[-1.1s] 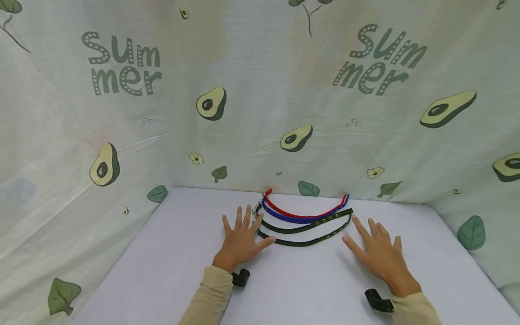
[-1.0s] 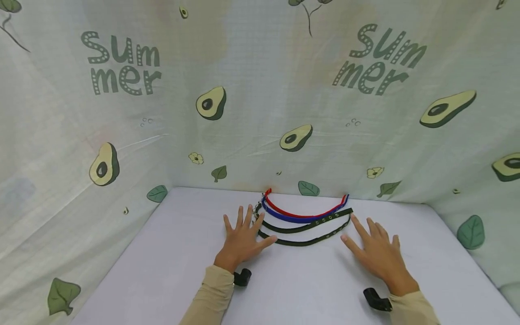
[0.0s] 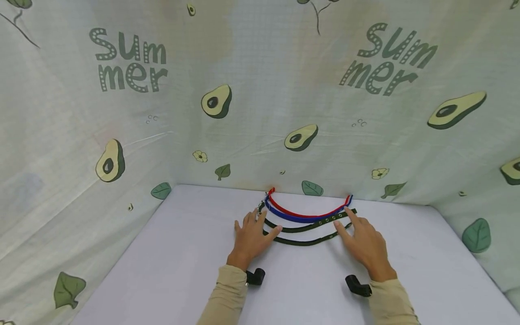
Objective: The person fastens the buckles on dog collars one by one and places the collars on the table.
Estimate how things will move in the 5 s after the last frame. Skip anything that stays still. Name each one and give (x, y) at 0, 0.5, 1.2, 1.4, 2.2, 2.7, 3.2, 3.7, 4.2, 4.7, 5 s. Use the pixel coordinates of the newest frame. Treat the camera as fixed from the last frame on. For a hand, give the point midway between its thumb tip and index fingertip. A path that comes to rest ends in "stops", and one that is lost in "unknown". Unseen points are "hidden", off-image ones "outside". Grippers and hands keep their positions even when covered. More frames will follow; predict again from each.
dark green dog collar: (306, 244) (306, 244) (306, 244) (308, 244) (307, 252) (305, 257) (305, 261) (306, 268) (303, 272) (304, 276) (305, 279)
left hand: (274, 221) (266, 222) (267, 228) (268, 229) (269, 235) (262, 231) (264, 215) (269, 213) (268, 216) (276, 216) (281, 216)
right hand: (346, 217) (347, 222) (346, 230) (345, 232) (345, 241) (341, 236) (345, 225) (338, 227) (331, 227) (328, 229) (323, 231)

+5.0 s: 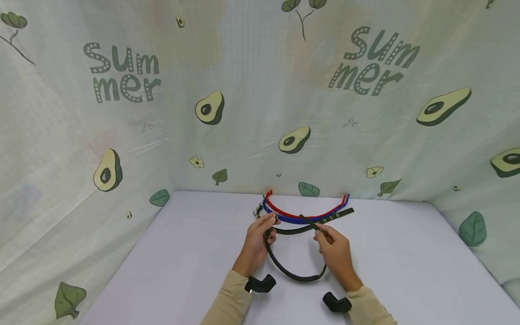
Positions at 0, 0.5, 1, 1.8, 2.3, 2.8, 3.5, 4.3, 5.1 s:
left hand: (277, 217) (286, 222) (292, 226) (296, 226) (299, 225) (293, 221) (294, 222) (305, 235) (304, 234)
right hand: (319, 231) (312, 231) (306, 235) (303, 233) (302, 235) (305, 238) (312, 237) (322, 224) (319, 226)

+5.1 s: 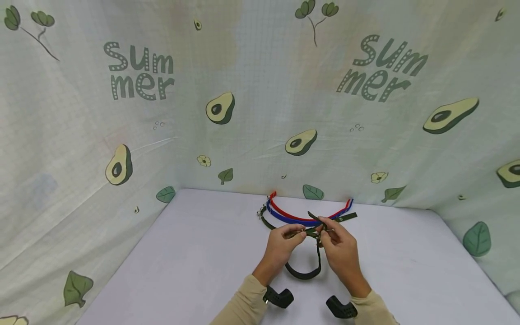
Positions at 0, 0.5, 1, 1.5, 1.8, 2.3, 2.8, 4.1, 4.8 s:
left hand: (308, 234) (307, 232) (306, 232) (308, 233) (309, 234) (310, 235) (310, 233) (303, 227) (297, 224)
right hand: (324, 227) (322, 228) (320, 229) (323, 233) (324, 233) (324, 234) (321, 234) (311, 233) (311, 235)

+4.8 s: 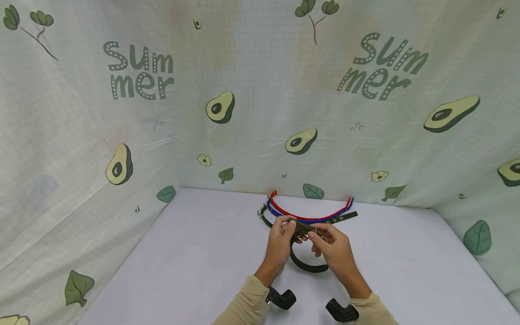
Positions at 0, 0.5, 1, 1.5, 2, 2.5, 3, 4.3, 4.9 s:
left hand: (297, 223) (296, 222) (307, 229) (315, 235) (316, 234) (316, 234) (312, 233) (309, 235) (307, 237)

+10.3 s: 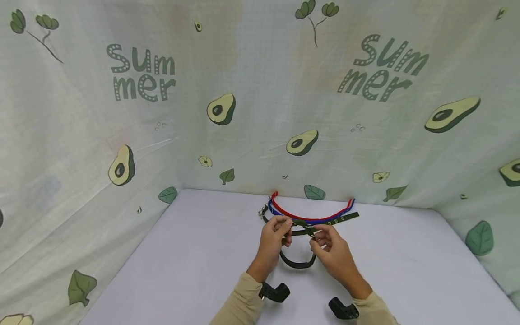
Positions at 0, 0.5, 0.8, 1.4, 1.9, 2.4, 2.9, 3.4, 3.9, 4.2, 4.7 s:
dark green dog collar: (297, 265) (298, 262) (297, 264) (293, 268) (281, 273) (268, 272) (257, 272) (248, 273) (243, 273) stops
left hand: (294, 223) (291, 220) (290, 222) (283, 231) (271, 237) (257, 239) (245, 245) (235, 247) (231, 247) stops
right hand: (315, 238) (317, 245) (317, 242) (312, 242) (299, 246) (285, 248) (273, 249) (264, 251) (259, 252) stops

